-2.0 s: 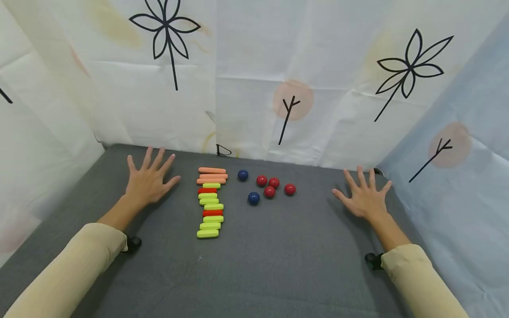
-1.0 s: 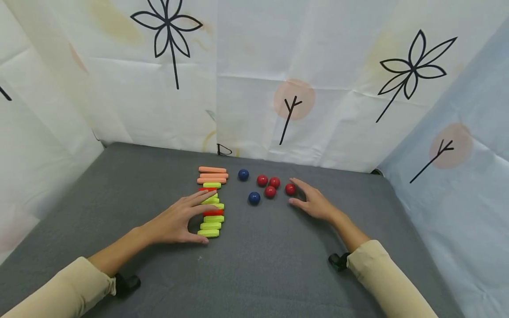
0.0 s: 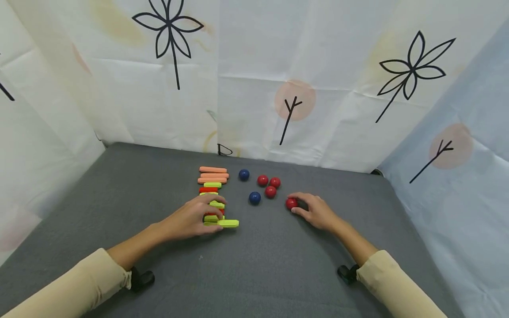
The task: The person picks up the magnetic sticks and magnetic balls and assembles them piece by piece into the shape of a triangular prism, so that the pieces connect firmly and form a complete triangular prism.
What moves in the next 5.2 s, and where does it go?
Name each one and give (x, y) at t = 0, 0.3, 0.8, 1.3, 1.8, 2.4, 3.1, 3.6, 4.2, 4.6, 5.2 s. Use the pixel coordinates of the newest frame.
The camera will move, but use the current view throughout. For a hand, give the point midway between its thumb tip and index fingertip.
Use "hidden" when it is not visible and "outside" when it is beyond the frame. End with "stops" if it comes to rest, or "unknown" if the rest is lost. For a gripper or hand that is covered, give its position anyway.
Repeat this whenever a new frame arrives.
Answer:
red magnetic ball: (291, 203) (285, 213) (280, 216) (285, 215) (290, 212) (288, 214) (294, 228) stops
yellow magnetic stick: (228, 223) (250, 218) (265, 215) (271, 215) (274, 210) (274, 210) (285, 215) stops
blue magnetic ball: (254, 198) (254, 198) (254, 198) (254, 198) (256, 202) (259, 206) (275, 204) stops
yellow magnetic stick: (213, 226) (213, 226) (213, 226) (213, 226) (213, 226) (213, 226) (213, 226) (214, 228) (251, 224) (271, 228) (275, 230)
left hand: (219, 228) (242, 221) (258, 218) (256, 204) (254, 204) (257, 207) (217, 227) (204, 233) (242, 229) (263, 232) (261, 227)
right hand: (289, 205) (283, 213) (278, 217) (282, 216) (286, 213) (286, 212) (292, 229) (293, 231) (290, 233) stops

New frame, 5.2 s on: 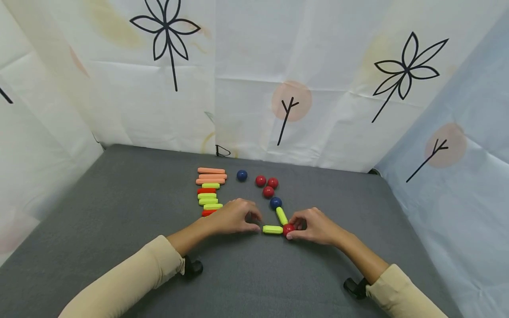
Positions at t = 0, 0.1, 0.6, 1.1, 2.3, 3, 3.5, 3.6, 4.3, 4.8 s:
yellow magnetic stick: (215, 219) (215, 219) (215, 219) (219, 220) (266, 211) stops
blue magnetic ball: (242, 176) (242, 176) (242, 176) (242, 176) (242, 176) (242, 176) (245, 186) (247, 191) (256, 229) (255, 229)
left hand: (259, 227) (254, 223) (216, 221) (212, 226) (261, 212) (242, 171) (247, 187) (248, 193) (255, 231) (255, 231)
right hand: (287, 235) (287, 234) (287, 234) (287, 234) (286, 234) (287, 234) (287, 234) (286, 234) (285, 234) (277, 205)

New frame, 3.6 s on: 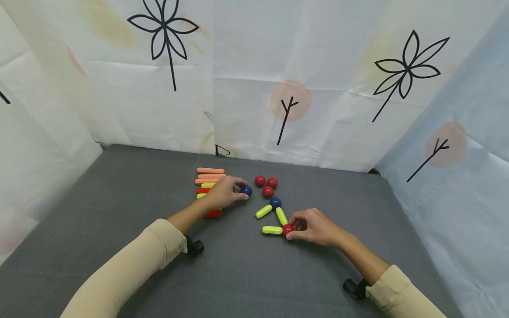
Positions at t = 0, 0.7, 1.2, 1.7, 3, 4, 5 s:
blue magnetic ball: (247, 191) (255, 230) stops
red magnetic stick: (212, 214) (212, 214) (212, 214) (212, 214) hidden (216, 214) (258, 201)
left hand: (247, 193) (254, 232) (254, 232) (254, 233) (233, 212) (212, 217) (256, 203)
right hand: (286, 235) (285, 235) (277, 206) (272, 203) (283, 227) stops

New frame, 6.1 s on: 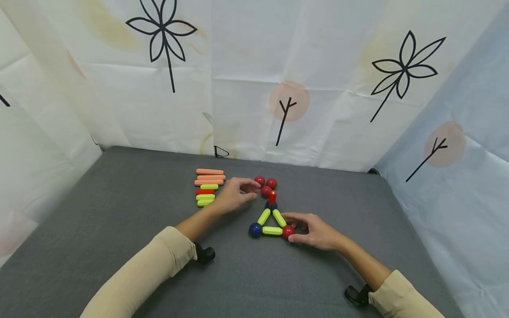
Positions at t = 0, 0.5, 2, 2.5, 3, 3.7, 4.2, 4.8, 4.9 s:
yellow magnetic stick: (213, 208) (214, 208) (257, 222) stops
red magnetic ball: (259, 181) (259, 181) (259, 181) (259, 181) (259, 181) (261, 180) (271, 185) (274, 189) (274, 189)
left hand: (256, 193) (215, 203) (258, 223) (253, 199) (255, 178) (261, 176) (270, 185) (271, 183) (267, 181)

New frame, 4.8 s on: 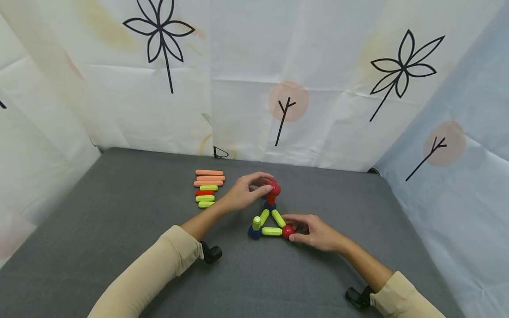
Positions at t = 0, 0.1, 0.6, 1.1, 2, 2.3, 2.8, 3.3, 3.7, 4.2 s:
red magnetic ball: (265, 192) (265, 192) (264, 190) (253, 196) (258, 215) stops
long peach magnetic stick: (208, 183) (208, 183) (208, 183) (208, 183) (208, 183) (208, 183) (208, 183) (207, 183) (216, 172) (246, 198)
left hand: (270, 184) (266, 181) (267, 191) (252, 188) (255, 207) (228, 184) (199, 181) (200, 183) (211, 177) (247, 203)

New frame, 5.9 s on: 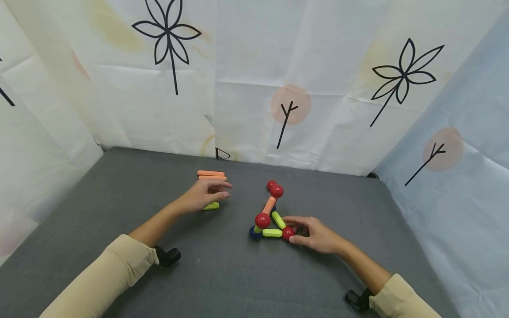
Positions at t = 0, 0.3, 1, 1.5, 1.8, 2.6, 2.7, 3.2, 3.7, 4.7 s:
red magnetic ball: (288, 233) (288, 233) (288, 233) (288, 234) (288, 234) (289, 233) (288, 233) (288, 233) (288, 233) (269, 241)
blue magnetic ball: (273, 209) (273, 209) (273, 209) (273, 209) (273, 209) (273, 209) (273, 209) (273, 209) (273, 209) (285, 216)
yellow magnetic stick: (272, 233) (272, 233) (272, 233) (272, 233) (272, 233) (272, 233) (272, 233) (272, 233) (272, 233) (262, 226)
blue magnetic ball: (255, 233) (255, 233) (255, 233) (255, 233) (255, 233) (255, 233) (255, 233) (255, 233) (257, 232) (256, 211)
red magnetic stick: (272, 202) (272, 202) (272, 202) (272, 202) (272, 202) (272, 202) (272, 202) (272, 202) (272, 202) (289, 208)
yellow magnetic stick: (258, 229) (258, 229) (258, 229) (258, 229) (258, 229) (258, 229) (258, 229) (258, 229) (258, 229) (258, 204)
red magnetic ball: (277, 191) (277, 191) (277, 191) (277, 191) (277, 191) (277, 191) (277, 191) (277, 191) (277, 191) (294, 198)
red magnetic ball: (262, 220) (262, 220) (262, 220) (262, 220) (262, 220) (262, 220) (262, 220) (262, 220) (262, 220) (261, 193)
yellow magnetic stick: (211, 206) (211, 206) (218, 209) (241, 201) (258, 198) (270, 202) (269, 201) (266, 201) (266, 201) (277, 195)
left hand: (228, 194) (210, 203) (216, 208) (238, 200) (255, 196) (267, 201) (265, 200) (261, 198) (259, 224) (256, 206)
right hand: (284, 231) (285, 231) (284, 230) (284, 230) (284, 230) (285, 230) (284, 230) (284, 230) (283, 231) (284, 217)

